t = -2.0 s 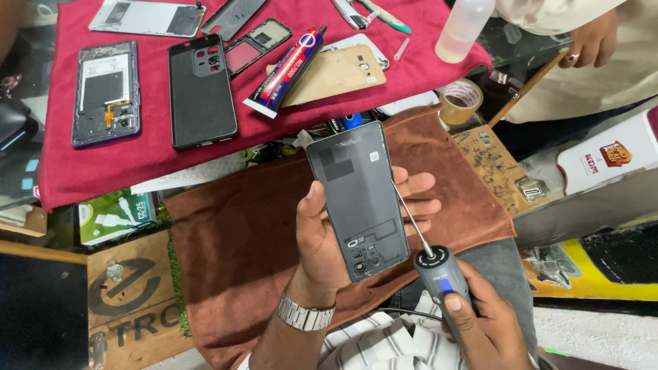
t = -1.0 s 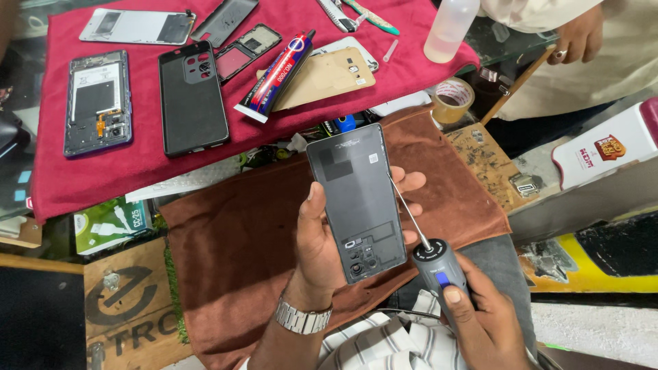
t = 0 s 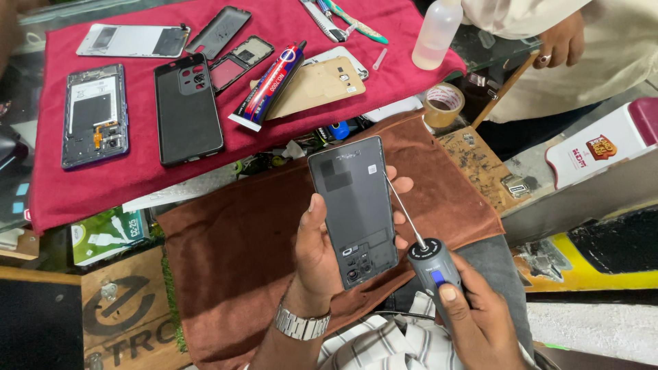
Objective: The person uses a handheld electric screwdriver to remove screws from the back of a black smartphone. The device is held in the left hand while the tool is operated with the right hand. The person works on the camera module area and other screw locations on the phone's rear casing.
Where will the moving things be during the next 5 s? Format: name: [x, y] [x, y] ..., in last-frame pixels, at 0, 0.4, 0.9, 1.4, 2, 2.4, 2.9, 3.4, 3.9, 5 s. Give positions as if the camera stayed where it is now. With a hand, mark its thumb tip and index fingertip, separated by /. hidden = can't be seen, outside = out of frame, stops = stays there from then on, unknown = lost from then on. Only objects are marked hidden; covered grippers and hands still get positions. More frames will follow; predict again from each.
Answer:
black smartphone back panel: [354, 212] [360, 215] [366, 215] [369, 216] [373, 218] [375, 220] [379, 222] [386, 225] [380, 220] [334, 338]
gray and blue electric screwdriver: [435, 271] [440, 272] [443, 271] [442, 269] [446, 266] [447, 265] [450, 263] [454, 262] [471, 257] [462, 338]
left hand: [312, 193]/[382, 168] [320, 197]/[385, 168] [330, 201]/[390, 172] [336, 198]/[394, 174] [338, 201]/[398, 180] [339, 201]/[399, 182] [344, 200]/[403, 176] [348, 201]/[418, 192] [343, 207]/[400, 183] [377, 233]/[388, 231]
right hand: [446, 287]/[441, 254] [450, 286]/[446, 256] [454, 286]/[446, 254] [451, 283]/[443, 254] [454, 282]/[449, 249] [456, 280]/[450, 247] [459, 280]/[453, 246] [461, 279]/[459, 244] [479, 274]/[472, 242] [505, 358]/[435, 354]

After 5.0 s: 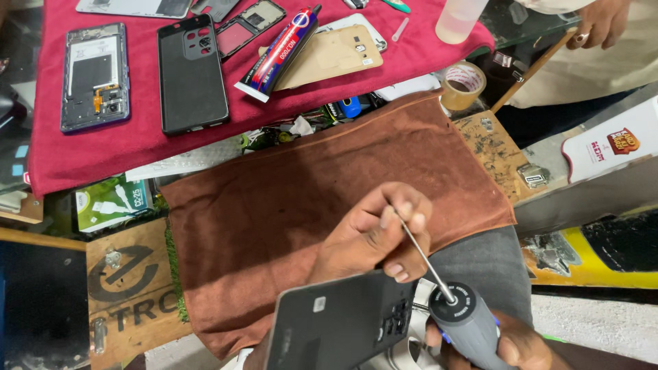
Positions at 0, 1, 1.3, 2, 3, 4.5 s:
black smartphone back panel: [342, 321] [360, 184] [353, 178] [312, 170] [296, 173] [307, 172]
gray and blue electric screwdriver: [468, 324] [443, 278] [440, 275] [432, 277] [435, 282] [439, 267]
left hand: [395, 213]/[406, 213] [340, 166]/[367, 176] [333, 186]/[368, 141] [255, 169]/[322, 125] [253, 182]/[294, 121] [277, 171]/[303, 119]
right hand: [512, 347]/[438, 337] [470, 269]/[431, 267] [449, 286]/[433, 258] [444, 296]/[434, 262] [441, 299]/[439, 262] [444, 284]/[449, 248]

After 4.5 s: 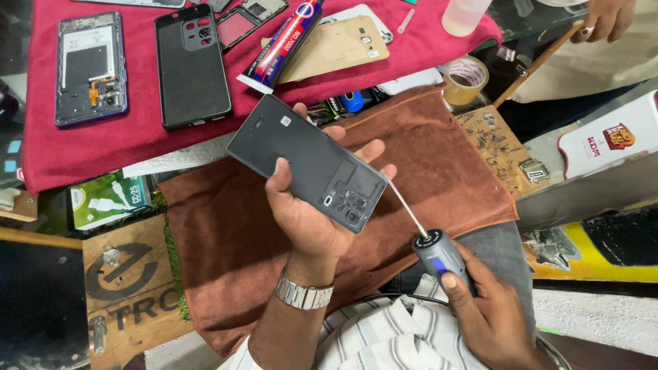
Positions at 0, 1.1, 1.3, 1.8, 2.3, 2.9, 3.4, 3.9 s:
black smartphone back panel: [306, 163] [346, 173] [363, 181] [382, 191] [389, 196] [414, 224] [423, 228] [416, 204]
gray and blue electric screwdriver: [440, 260] [440, 262] [442, 257] [452, 251] [470, 233] [474, 232] [492, 197] [482, 176]
left hand: [275, 163]/[302, 109] [285, 152]/[376, 134] [304, 154]/[389, 136] [329, 166]/[408, 147] [339, 167]/[414, 162] [378, 169]/[427, 178] [357, 161]/[365, 162] [392, 180]/[424, 183]
right hand: [444, 277]/[449, 241] [448, 281]/[449, 241] [448, 275]/[451, 235] [460, 268]/[459, 234] [482, 252]/[469, 226] [524, 244]/[466, 207] [448, 229]/[483, 194] [440, 205]/[476, 172]

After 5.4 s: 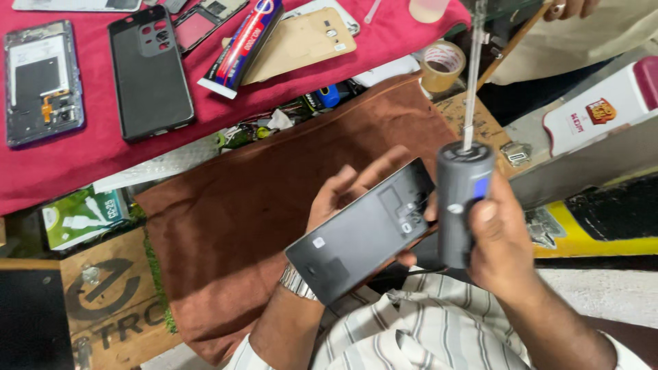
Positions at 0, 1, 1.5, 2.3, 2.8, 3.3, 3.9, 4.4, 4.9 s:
black smartphone back panel: [362, 231] [329, 210] [329, 211] [308, 221] [314, 226] [318, 221] [327, 222] stops
gray and blue electric screwdriver: [464, 195] [466, 255] [469, 255] [468, 259] [465, 258] [462, 255] [459, 253] [462, 250] [463, 247]
left hand: [349, 183]/[411, 160] [312, 177]/[397, 156] [312, 177]/[397, 162] [304, 174]/[390, 185] [310, 178]/[390, 183] [312, 174]/[390, 174] [325, 174]/[400, 173] [324, 173]/[397, 176] [326, 175]/[400, 167]
right hand: [488, 209]/[447, 176] [471, 273]/[465, 233] [474, 274]/[471, 233] [474, 282]/[474, 236] [468, 278]/[470, 234] [466, 276]/[468, 233] [462, 272]/[464, 234] [458, 264]/[464, 224] [461, 262]/[471, 221]

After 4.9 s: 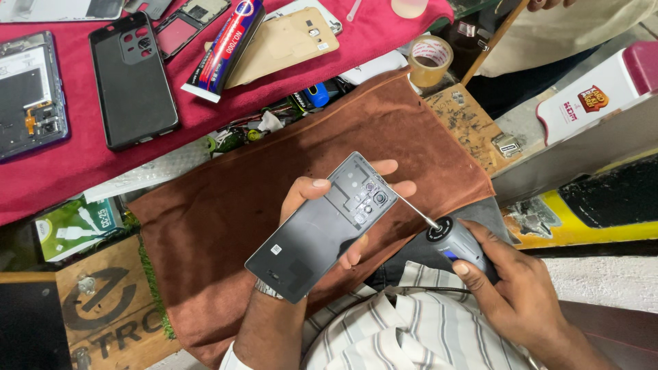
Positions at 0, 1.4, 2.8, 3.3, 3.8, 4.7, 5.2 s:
left hand: [316, 181]/[389, 169] [318, 182]/[384, 178] [326, 185]/[390, 183] [330, 184]/[396, 184] [329, 178]/[389, 173] [332, 178]/[389, 171] [330, 182]/[391, 179]

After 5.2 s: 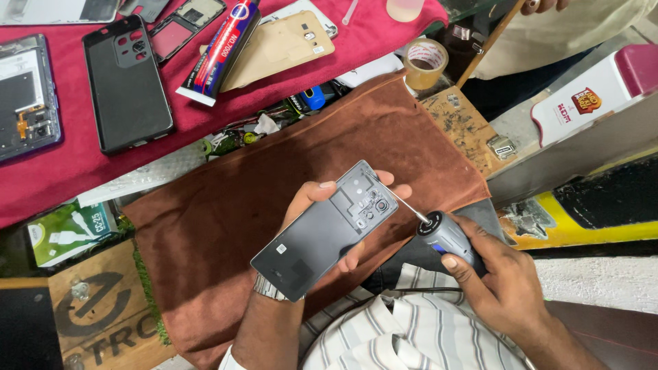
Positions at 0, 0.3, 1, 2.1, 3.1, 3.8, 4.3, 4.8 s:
left hand: [325, 182]/[385, 180] [326, 183]/[386, 179] [327, 180]/[384, 174] [326, 187]/[386, 168] [324, 188]/[385, 172] [332, 193]/[397, 183] [330, 191]/[392, 174] [336, 190]/[391, 171]

